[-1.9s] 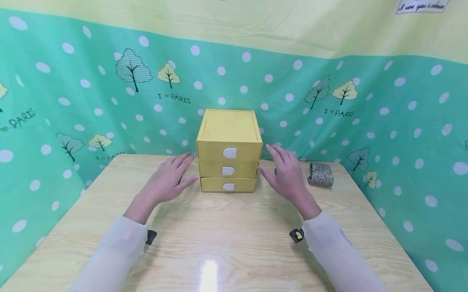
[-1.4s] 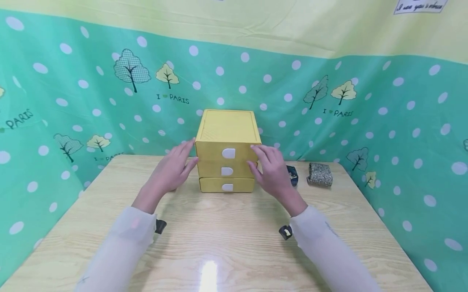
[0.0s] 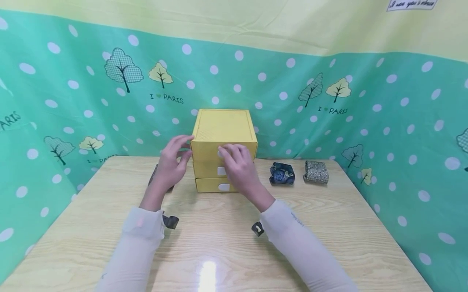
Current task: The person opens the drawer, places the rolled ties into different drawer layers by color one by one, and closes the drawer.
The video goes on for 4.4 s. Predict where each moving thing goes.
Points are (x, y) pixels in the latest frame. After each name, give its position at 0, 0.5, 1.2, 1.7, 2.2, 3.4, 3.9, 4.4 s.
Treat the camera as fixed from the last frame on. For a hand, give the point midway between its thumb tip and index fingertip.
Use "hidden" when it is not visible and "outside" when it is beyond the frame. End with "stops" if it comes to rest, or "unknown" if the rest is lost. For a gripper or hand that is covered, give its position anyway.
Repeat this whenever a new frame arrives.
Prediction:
yellow top drawer with white tab: (221, 152) (221, 153) (220, 152) (220, 153) (221, 156) (220, 161) stops
right hand: (219, 153) (221, 151) (220, 152) (221, 154) (222, 155) (222, 164) (222, 165) (222, 171)

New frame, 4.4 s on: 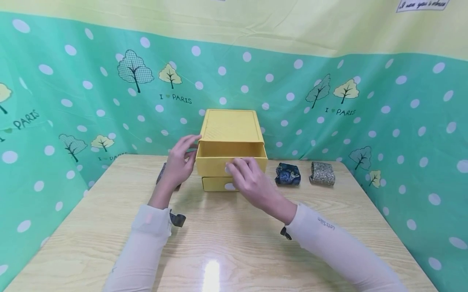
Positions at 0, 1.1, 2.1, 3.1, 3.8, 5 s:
yellow top drawer with white tab: (228, 161) (230, 163) (231, 166) (231, 168) stops
right hand: (229, 169) (228, 175) (228, 180) (228, 186) (228, 192) (279, 170)

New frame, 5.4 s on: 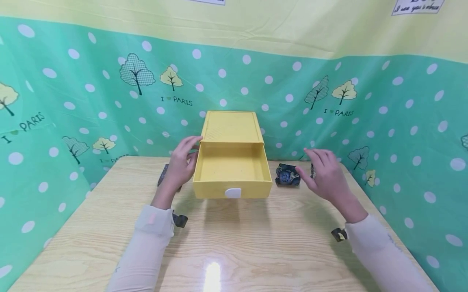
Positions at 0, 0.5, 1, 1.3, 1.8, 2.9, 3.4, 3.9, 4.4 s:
rolled beige speckled tie: (313, 171) (313, 171) (316, 172) (316, 173) (316, 172) (317, 164) (308, 146) (294, 143) (269, 144)
right hand: (299, 160) (308, 163) (312, 172) (315, 174) (318, 173) (318, 162) (310, 145) (291, 137) (271, 139)

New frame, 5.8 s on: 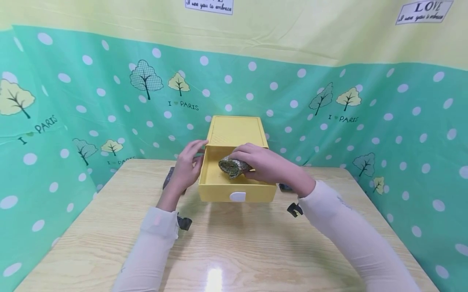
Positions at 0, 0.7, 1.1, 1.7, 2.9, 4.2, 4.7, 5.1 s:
right hand: (233, 168) (227, 173) (231, 175) (236, 176) (233, 191) (229, 196) (230, 191) (231, 188)

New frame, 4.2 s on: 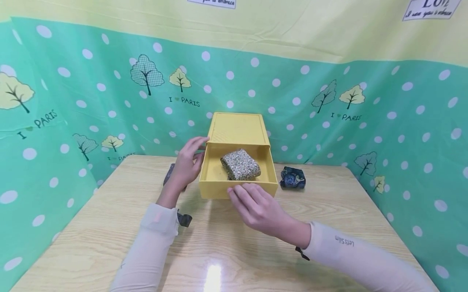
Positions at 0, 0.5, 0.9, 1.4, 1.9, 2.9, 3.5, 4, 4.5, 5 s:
yellow top drawer with white tab: (233, 182) (233, 179) (233, 176) (233, 173) (233, 167) (232, 162) (231, 160) (232, 159) stops
right hand: (230, 194) (232, 190) (233, 186) (232, 180) (228, 178) (231, 167) (230, 164) (229, 163) (230, 159) (230, 156)

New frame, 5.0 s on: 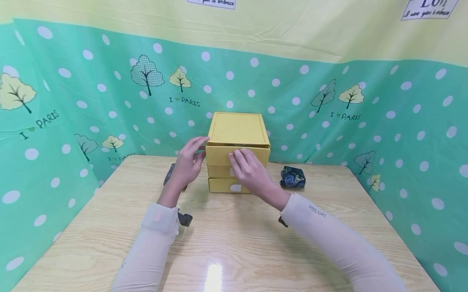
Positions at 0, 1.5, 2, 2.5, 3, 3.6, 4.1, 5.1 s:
right hand: (231, 156) (230, 153) (228, 164) (225, 174) (226, 175) stops

